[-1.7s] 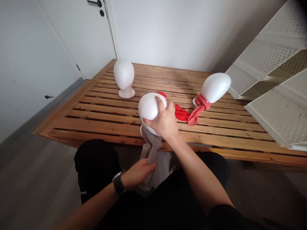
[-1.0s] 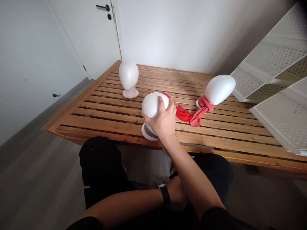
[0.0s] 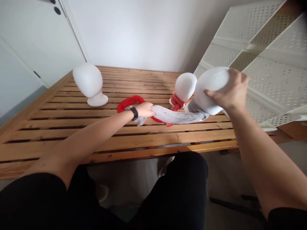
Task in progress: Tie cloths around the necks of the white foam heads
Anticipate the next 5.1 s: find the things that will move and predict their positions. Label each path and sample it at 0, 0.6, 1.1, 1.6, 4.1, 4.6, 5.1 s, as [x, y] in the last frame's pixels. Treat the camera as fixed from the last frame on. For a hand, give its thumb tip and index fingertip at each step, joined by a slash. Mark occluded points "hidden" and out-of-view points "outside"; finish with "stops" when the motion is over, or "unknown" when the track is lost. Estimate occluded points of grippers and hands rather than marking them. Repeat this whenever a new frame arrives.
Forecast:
white foam head: [209, 92] [195, 104] [195, 102] [198, 104] stops
white foam head: [90, 84] [90, 84] [90, 84] [90, 84] [132, 121] stops
grey cloth: [161, 139] [178, 109] [166, 115] stops
bright red cloth: [133, 102] [133, 102] [133, 102] [133, 102] [122, 86] [161, 61] [209, 4]
right hand: [202, 93]/[228, 71] [190, 102]/[205, 88] [187, 103]/[202, 91] [149, 129]/[145, 123] [157, 128]/[155, 127] unknown

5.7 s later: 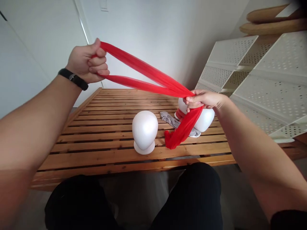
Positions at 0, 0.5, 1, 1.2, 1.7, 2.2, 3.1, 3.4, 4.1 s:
white foam head: [145, 132] [145, 132] [145, 132] [145, 132] [145, 132] [145, 132] [145, 132] [145, 132] [140, 144]
bright red cloth: [168, 87] [161, 136] [157, 151] [158, 151] [158, 150] [149, 163] [135, 169] [134, 174] [137, 179]
left hand: [86, 50]/[97, 57] [120, 130]/[123, 136] [146, 158]/[147, 155] [150, 158]/[152, 151] [152, 154]/[153, 148] [148, 162]/[150, 161] [130, 179]/[124, 183] [131, 175]/[135, 173] [146, 189]/[146, 191]
right hand: [183, 100]/[188, 103] [156, 137]/[161, 139] [150, 154]/[148, 148] [146, 159]/[146, 152] [146, 160]/[149, 153] [161, 160]/[157, 159] [160, 158]/[157, 159] [160, 159]/[157, 159] [141, 169]/[147, 147]

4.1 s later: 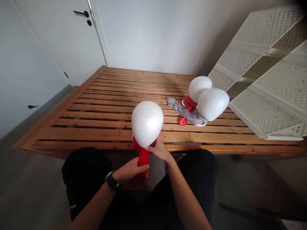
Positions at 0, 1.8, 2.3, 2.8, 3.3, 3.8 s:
white foam head: [147, 125] [173, 117] [237, 124] [230, 127] [228, 128] [228, 125]
bright red cloth: [143, 156] [146, 143] [196, 132] stops
left hand: [150, 165]/[149, 166] [127, 148]/[124, 150] [166, 124]/[163, 124] [181, 108]/[187, 100] [152, 129]/[154, 122] [132, 142]/[132, 129]
right hand: [145, 148]/[153, 129] [165, 131]/[170, 123] [218, 139]/[216, 136] [215, 141]/[218, 132] [219, 146]/[222, 139] [181, 146]/[185, 132]

